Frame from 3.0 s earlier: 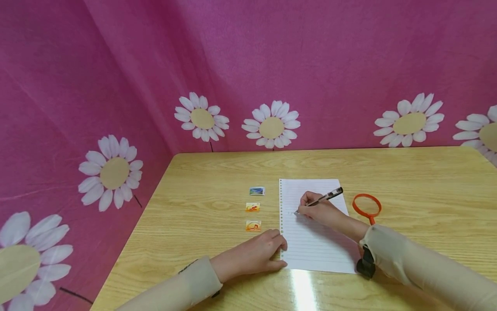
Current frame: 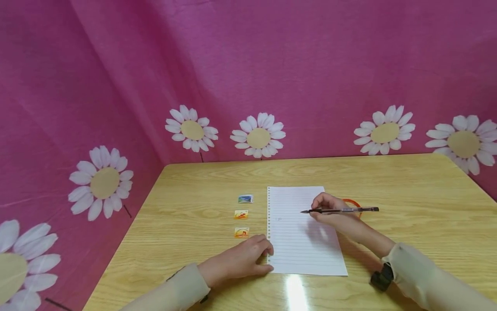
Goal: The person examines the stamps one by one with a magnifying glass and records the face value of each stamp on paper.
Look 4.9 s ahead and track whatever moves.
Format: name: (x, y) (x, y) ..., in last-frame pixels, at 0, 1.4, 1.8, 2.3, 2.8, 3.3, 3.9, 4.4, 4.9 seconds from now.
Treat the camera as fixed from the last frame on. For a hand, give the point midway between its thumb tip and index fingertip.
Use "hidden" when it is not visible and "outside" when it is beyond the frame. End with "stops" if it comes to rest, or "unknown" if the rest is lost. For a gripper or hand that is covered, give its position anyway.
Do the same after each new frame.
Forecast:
black pen: (340, 210) (393, 209) (401, 210) (413, 212) (427, 213) (425, 211) (419, 215) (404, 217) (402, 223)
right hand: (312, 209) (350, 207) (359, 207) (369, 207) (382, 206) (380, 199) (382, 198) (390, 193) (380, 196)

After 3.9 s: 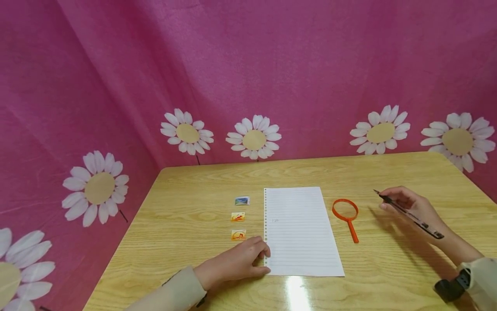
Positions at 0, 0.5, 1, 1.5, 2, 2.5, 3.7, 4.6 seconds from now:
black pen: (408, 214) (393, 218) (394, 224) (381, 230) (377, 230) (363, 225) stops
left hand: (271, 261) (271, 260) (271, 260) (271, 260) (271, 261) (263, 238) (238, 209) (240, 215)
right hand: (378, 197) (386, 192) (376, 195) (363, 202) (359, 204) (358, 203) (355, 223) (353, 230)

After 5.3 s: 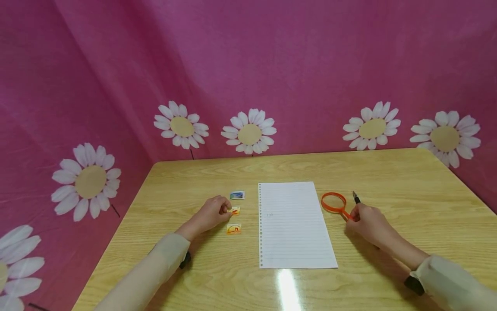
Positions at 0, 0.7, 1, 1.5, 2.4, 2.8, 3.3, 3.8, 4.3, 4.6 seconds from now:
orange magnifying glass: (338, 208) (330, 201) (326, 202) (321, 201) (307, 201) (298, 201) (288, 201) (278, 203) (274, 204) (269, 204)
right hand: (349, 218) (344, 212) (340, 210) (335, 210) (321, 207) (312, 206) (303, 205) (293, 205) (288, 206) (283, 206)

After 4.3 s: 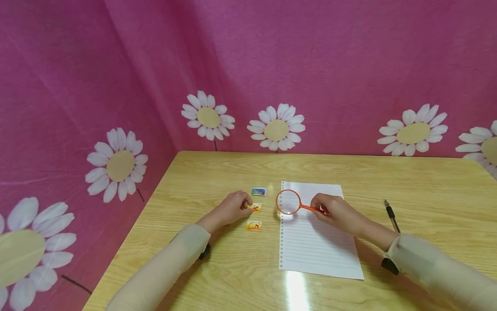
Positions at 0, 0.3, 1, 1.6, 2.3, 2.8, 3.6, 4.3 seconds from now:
orange magnifying glass: (297, 205) (292, 205) (281, 206) (276, 208) (273, 210) (273, 209) (273, 210) (279, 209)
right hand: (313, 208) (308, 208) (298, 209) (292, 209) (290, 210) (289, 211) (291, 211) (296, 210)

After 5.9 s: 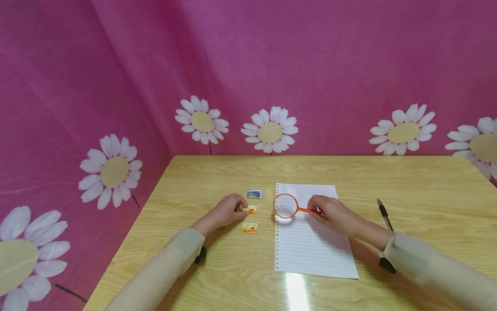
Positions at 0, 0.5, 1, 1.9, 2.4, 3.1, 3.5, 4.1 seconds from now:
orange magnifying glass: (294, 208) (302, 207) (308, 208) (320, 209) (328, 210) (338, 211) (344, 212) (353, 213)
right hand: (310, 210) (317, 209) (323, 211) (337, 213) (343, 214) (354, 216) (359, 219) (369, 220)

